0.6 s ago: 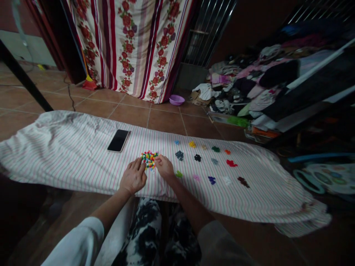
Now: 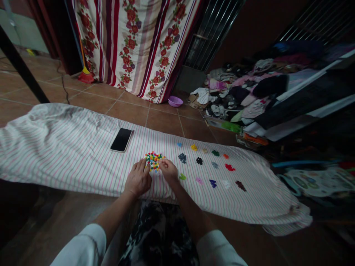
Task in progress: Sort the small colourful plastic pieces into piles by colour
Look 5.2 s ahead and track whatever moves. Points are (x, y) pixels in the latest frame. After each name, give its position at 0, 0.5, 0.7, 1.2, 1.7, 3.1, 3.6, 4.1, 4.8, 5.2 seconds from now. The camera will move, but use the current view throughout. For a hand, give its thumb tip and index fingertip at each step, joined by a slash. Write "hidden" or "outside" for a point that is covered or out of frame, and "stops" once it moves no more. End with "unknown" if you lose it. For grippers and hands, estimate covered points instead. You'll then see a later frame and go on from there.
small red plastic piece: hidden hidden hidden hidden hidden hidden (206, 167) (232, 170) (235, 171) (232, 169)
left hand: (148, 175)/(150, 165) (149, 175)/(150, 164) (149, 175)/(150, 164) (147, 174)/(149, 164) (147, 173)/(150, 163) (159, 191)/(163, 180) (159, 192)/(166, 180) stops

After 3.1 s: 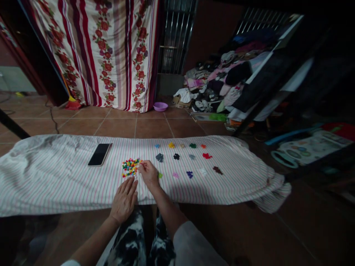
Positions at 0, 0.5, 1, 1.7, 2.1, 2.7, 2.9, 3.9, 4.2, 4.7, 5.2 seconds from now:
small red plastic piece: hidden (179, 161) (207, 159) (214, 159) (213, 158) hidden hidden hidden hidden hidden hidden
left hand: (138, 193)/(140, 182) (138, 194)/(141, 181) (138, 194)/(142, 182) (138, 194)/(142, 181) (138, 194)/(142, 181) (138, 194)/(141, 180) (138, 194)/(140, 181) (137, 191)/(138, 179) (133, 181)/(134, 171) (129, 169)/(132, 163) (127, 172)/(131, 169)

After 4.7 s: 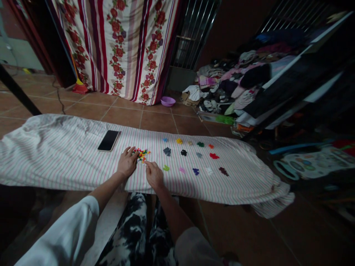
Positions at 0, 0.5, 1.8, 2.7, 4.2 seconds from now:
left hand: (135, 158)/(139, 153) (134, 160)/(137, 158) (125, 164)/(126, 159) stops
right hand: (148, 167)/(144, 162) (148, 167)/(144, 163) (137, 158)/(135, 157) unknown

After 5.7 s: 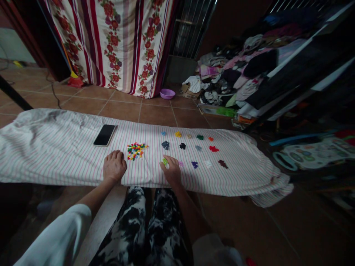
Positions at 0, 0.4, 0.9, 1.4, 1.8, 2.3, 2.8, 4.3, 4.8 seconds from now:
small lime green plastic piece: hidden hidden hidden hidden hidden hidden hidden (133, 145) (157, 146)
right hand: (163, 162)/(163, 157) (165, 161)/(163, 156) (144, 156)/(140, 154) (138, 148)/(133, 147) (136, 145)/(133, 147) (134, 147)/(132, 148) (134, 145)/(131, 145) (136, 144)/(135, 144) (160, 146)/(156, 146)

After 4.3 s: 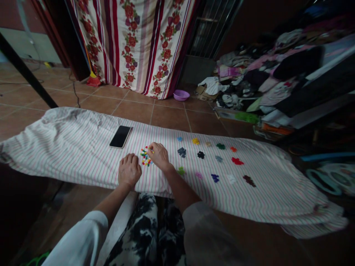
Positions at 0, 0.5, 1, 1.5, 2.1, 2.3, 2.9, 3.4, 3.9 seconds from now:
small lime green plastic piece: (148, 149) (173, 153) (180, 166) (180, 168) hidden hidden hidden hidden hidden
right hand: (150, 149)/(149, 149) (176, 154)/(172, 153) (184, 168)/(178, 165) (185, 172)/(178, 166) (178, 173)/(174, 167) (177, 172)/(175, 167) (175, 159)/(171, 156) (159, 153)/(155, 151) (157, 155)/(155, 151)

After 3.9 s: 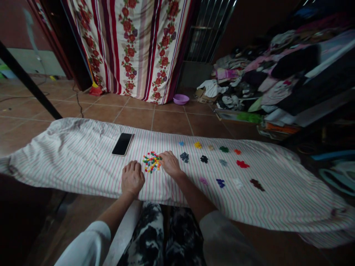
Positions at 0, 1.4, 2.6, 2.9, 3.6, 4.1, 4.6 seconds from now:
small lime green plastic piece: (160, 156) (173, 158) (184, 172) (184, 174) hidden hidden hidden
right hand: (160, 161)/(157, 158) (175, 160)/(171, 159) (189, 176)/(183, 171) (190, 177)/(183, 171) (182, 177)/(178, 175) (184, 175)/(179, 174) (180, 167)/(176, 164)

